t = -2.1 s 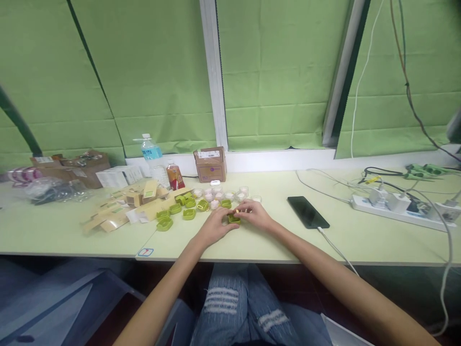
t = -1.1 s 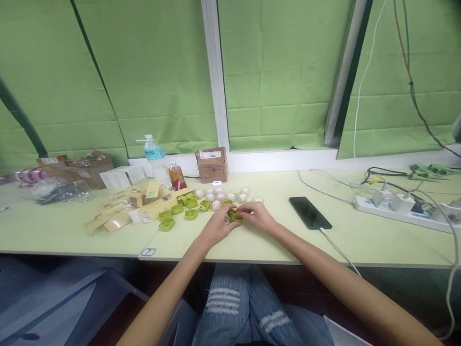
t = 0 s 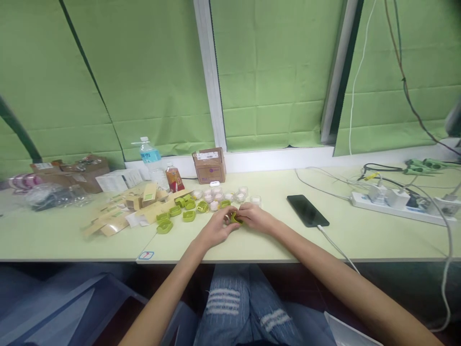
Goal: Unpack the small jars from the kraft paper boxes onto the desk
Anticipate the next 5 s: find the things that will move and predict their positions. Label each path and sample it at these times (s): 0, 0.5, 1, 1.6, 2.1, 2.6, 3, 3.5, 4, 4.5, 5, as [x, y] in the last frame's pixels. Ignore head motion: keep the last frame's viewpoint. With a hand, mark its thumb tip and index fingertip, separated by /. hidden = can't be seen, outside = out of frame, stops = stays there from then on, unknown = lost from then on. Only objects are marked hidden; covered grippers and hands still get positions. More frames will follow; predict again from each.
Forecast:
right hand: [237, 218]/[236, 223] [238, 217]/[234, 221] [238, 216]/[234, 219] [235, 219]/[237, 225] [234, 219]/[234, 224] [236, 217]/[239, 214] [235, 218]/[232, 213] [235, 218]/[233, 216] [236, 220]/[234, 216] [236, 219]/[235, 218] [238, 218]/[239, 219]

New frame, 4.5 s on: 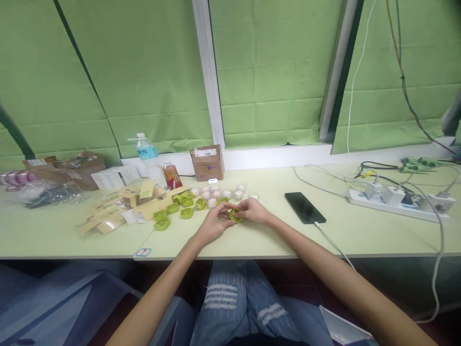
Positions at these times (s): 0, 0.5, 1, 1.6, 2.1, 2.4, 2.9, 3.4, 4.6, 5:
left hand: [236, 223]/[236, 209] [236, 222]/[236, 209] [237, 222]/[237, 208] [231, 215]/[232, 213] stops

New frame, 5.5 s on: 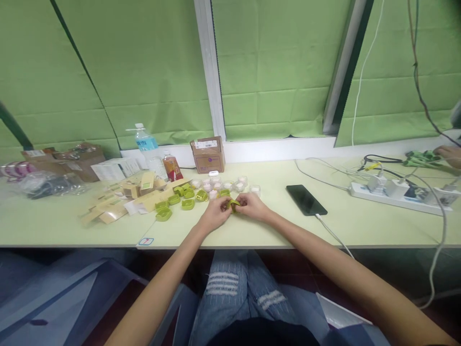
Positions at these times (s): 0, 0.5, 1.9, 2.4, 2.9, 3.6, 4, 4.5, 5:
small white round jar: [255, 190] [255, 190] hidden [253, 189] [247, 192] hidden hidden [235, 197] [228, 195]
clear plastic jar cover: [256, 190] [256, 190] hidden [253, 190] [248, 192] hidden hidden [238, 194] [252, 191]
left hand: [232, 208]/[235, 204] [231, 207]/[234, 205] [229, 203]/[233, 196] [234, 204]/[234, 197] [235, 199]/[233, 196] [238, 202]/[238, 193] [237, 201]/[239, 196] [236, 203]/[237, 193] [232, 197]/[229, 191]
right hand: [235, 208]/[237, 209] [235, 207]/[238, 210] [244, 192]/[244, 193] [250, 196]/[252, 181] [244, 197]/[242, 182] [242, 194]/[231, 186] [241, 195]/[229, 186] [243, 195]/[232, 186] [248, 194]/[253, 185]

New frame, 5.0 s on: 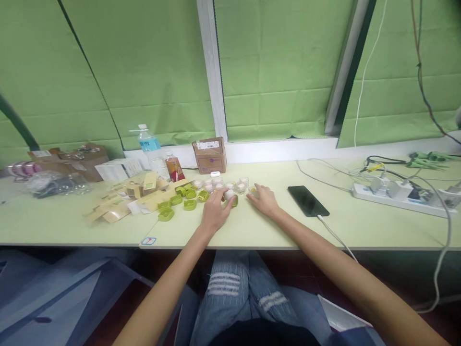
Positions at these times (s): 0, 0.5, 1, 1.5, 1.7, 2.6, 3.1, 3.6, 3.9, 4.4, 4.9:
left hand: [233, 198]/[230, 191] [230, 196]/[226, 185] [233, 201]/[234, 192] [236, 203]/[237, 193] [237, 202]/[238, 193] [236, 203]/[235, 199] [236, 205]/[233, 202] [233, 203]/[229, 202] stops
right hand: [249, 195]/[254, 185] [237, 207]/[227, 192] [232, 207]/[238, 197] [233, 206]/[232, 196] [233, 206]/[232, 197] [235, 201]/[232, 198] [233, 208]/[231, 201] stops

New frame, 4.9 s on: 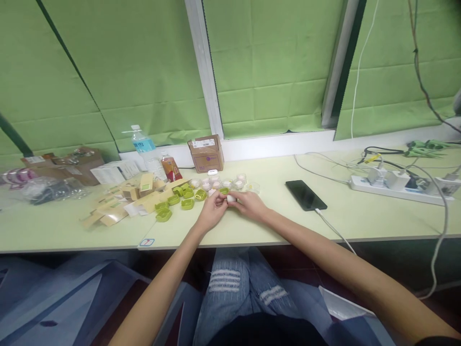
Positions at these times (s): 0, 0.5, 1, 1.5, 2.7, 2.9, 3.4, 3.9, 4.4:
left hand: [230, 201]/[226, 201] [234, 206]/[235, 195] [233, 206]/[235, 194] [234, 206]/[235, 198] [237, 206]/[238, 197] stops
right hand: [229, 204]/[227, 198] [229, 206]/[228, 192] [228, 204]/[227, 190] [230, 207]/[225, 192] [236, 205]/[230, 206] [237, 206]/[232, 207] [239, 207]/[238, 209] [241, 206]/[240, 210] [240, 205]/[236, 210]

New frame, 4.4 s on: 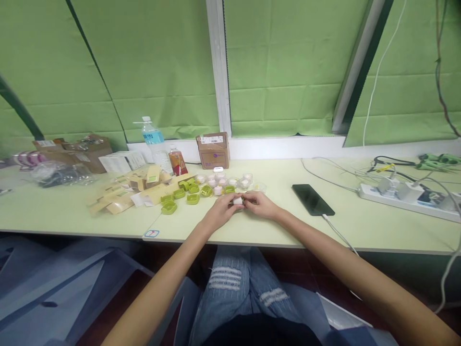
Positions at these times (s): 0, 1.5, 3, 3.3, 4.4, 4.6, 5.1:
green plastic jar base: [237, 203] [249, 190] [237, 191] [239, 196] stops
small white round jar: [238, 201] [244, 188] [236, 197] hidden hidden hidden hidden
clear plastic jar cover: [260, 186] [233, 200] [236, 202] stops
left hand: [243, 207]/[244, 196] [242, 203]/[241, 193] [234, 194]/[237, 188] [239, 196]/[239, 191] [241, 198]/[235, 197] [242, 199]/[238, 190] [240, 197]/[238, 191]
right hand: [246, 204]/[241, 208] [239, 195]/[243, 190] [236, 209]/[236, 184] [235, 210]/[236, 184] [236, 209]/[234, 188] [238, 207]/[235, 187] [233, 209]/[234, 186]

